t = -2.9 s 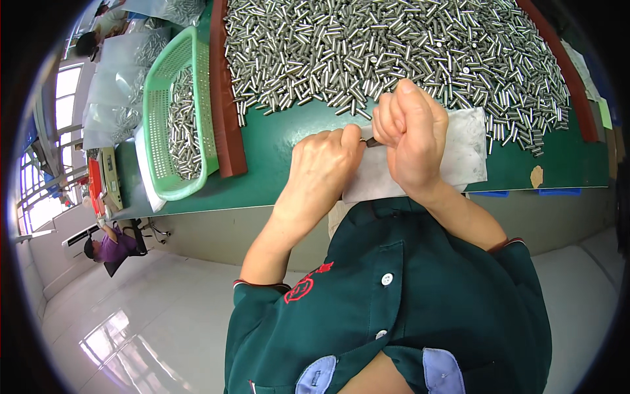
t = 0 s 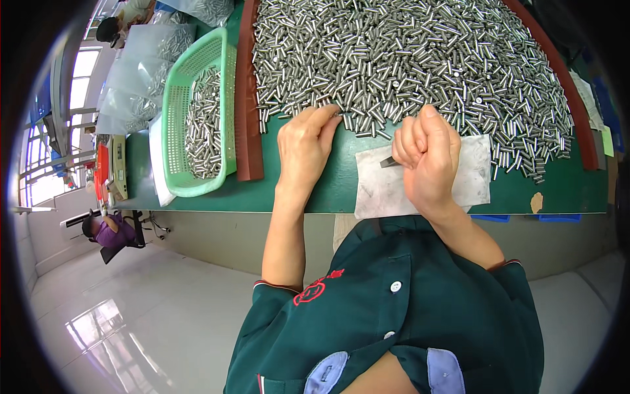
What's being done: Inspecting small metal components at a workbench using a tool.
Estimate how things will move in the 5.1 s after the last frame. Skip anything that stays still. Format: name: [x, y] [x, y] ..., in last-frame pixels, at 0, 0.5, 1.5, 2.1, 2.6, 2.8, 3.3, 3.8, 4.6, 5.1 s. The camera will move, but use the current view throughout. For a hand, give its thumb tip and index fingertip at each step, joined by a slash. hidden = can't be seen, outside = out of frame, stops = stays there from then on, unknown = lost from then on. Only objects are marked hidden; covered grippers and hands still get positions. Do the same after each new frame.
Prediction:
small steel pin: [338, 114] [339, 121] hidden [376, 168] [377, 168] [376, 168] [348, 150] hidden hidden hidden
small steel pin: hidden hidden hidden hidden hidden hidden hidden [335, 122] [341, 136] [326, 134]
handful of steel pins: hidden hidden hidden hidden hidden hidden [341, 166] [331, 161] [317, 154] [317, 149]
left hand: [332, 119]/[331, 111] [339, 129]/[332, 128] unknown

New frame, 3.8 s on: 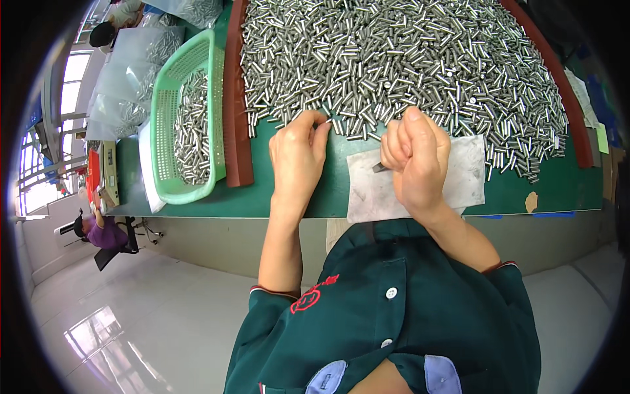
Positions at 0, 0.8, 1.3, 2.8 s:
small steel pin: [327, 121] [333, 136] [318, 134] hidden
handful of steel pins: [323, 162] [309, 155] [309, 150] hidden
left hand: [323, 127]/[318, 123] [330, 140]/[329, 139] [312, 136]/[315, 131] [330, 138]/[327, 131]
right hand: [405, 113]/[409, 151] [415, 105]/[413, 146] [411, 108]/[415, 146] unknown

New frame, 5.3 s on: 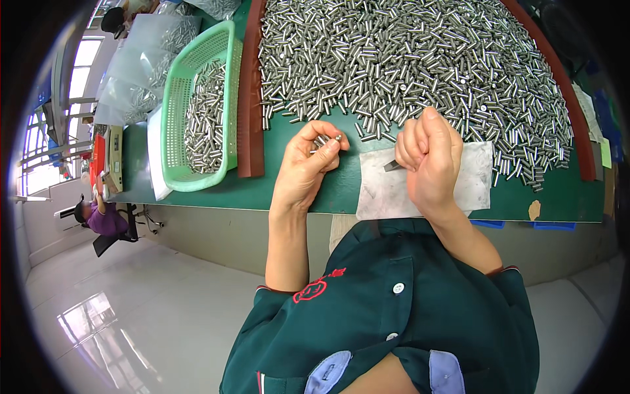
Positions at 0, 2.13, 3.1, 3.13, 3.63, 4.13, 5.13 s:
small steel pin: hidden hidden [327, 139] [327, 139] [335, 140] [339, 143] hidden
left hand: [334, 142]/[333, 137] [318, 123]/[333, 123] [319, 136]/[322, 135] [319, 136]/[323, 136] [327, 141]/[327, 138] [330, 144]/[336, 137] [215, 116]/[199, 106]

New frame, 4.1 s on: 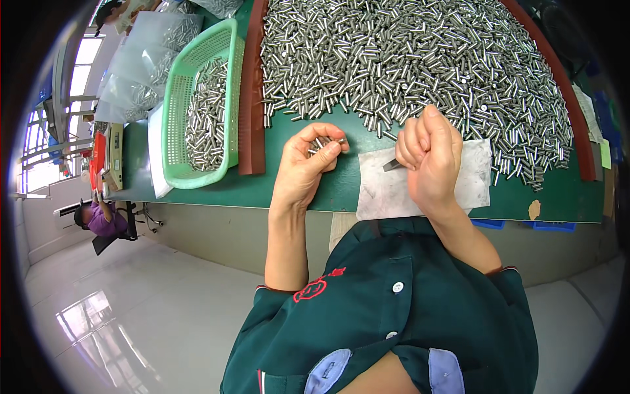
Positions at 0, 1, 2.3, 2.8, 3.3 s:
left hand: [332, 142]/[338, 135] [218, 113]/[202, 103] [302, 143]/[303, 131] [303, 139]/[303, 133] [309, 144]/[302, 137]

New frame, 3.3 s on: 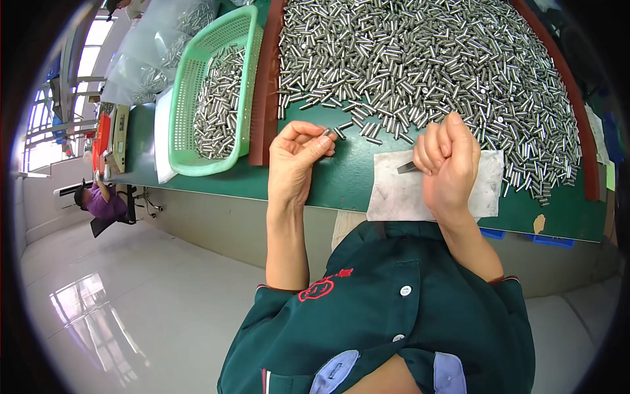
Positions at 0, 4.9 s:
left hand: [324, 140]/[317, 132] [341, 132]/[339, 129]

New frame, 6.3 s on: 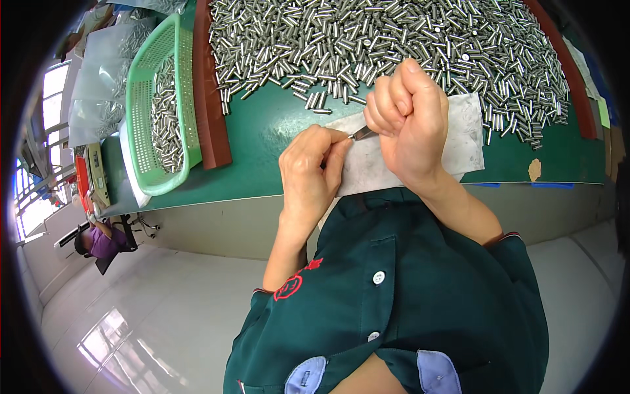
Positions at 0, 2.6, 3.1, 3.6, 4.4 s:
small bunch of steel pins: hidden [312, 124] [299, 119] [299, 110] [286, 109]
left hand: [342, 144]/[337, 145] [310, 129]/[307, 121] [295, 127]/[282, 128] [293, 119]/[290, 116] [280, 114]/[290, 110]

